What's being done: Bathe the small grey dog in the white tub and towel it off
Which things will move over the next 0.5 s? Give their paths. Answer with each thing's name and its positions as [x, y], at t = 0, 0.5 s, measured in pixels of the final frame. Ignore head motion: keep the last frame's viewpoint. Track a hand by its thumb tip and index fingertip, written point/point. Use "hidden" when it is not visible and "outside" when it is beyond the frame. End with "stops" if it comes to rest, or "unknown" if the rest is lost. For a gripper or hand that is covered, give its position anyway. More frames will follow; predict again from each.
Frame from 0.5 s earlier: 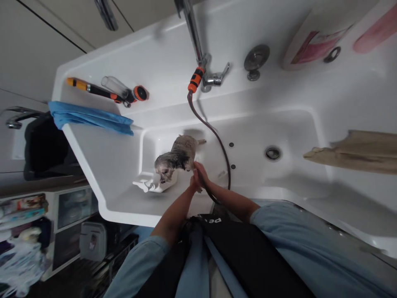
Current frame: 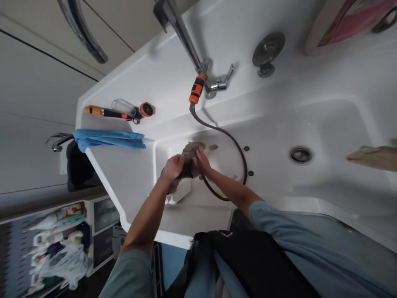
right hand: [189, 164]/[188, 158] [189, 155]/[190, 154]

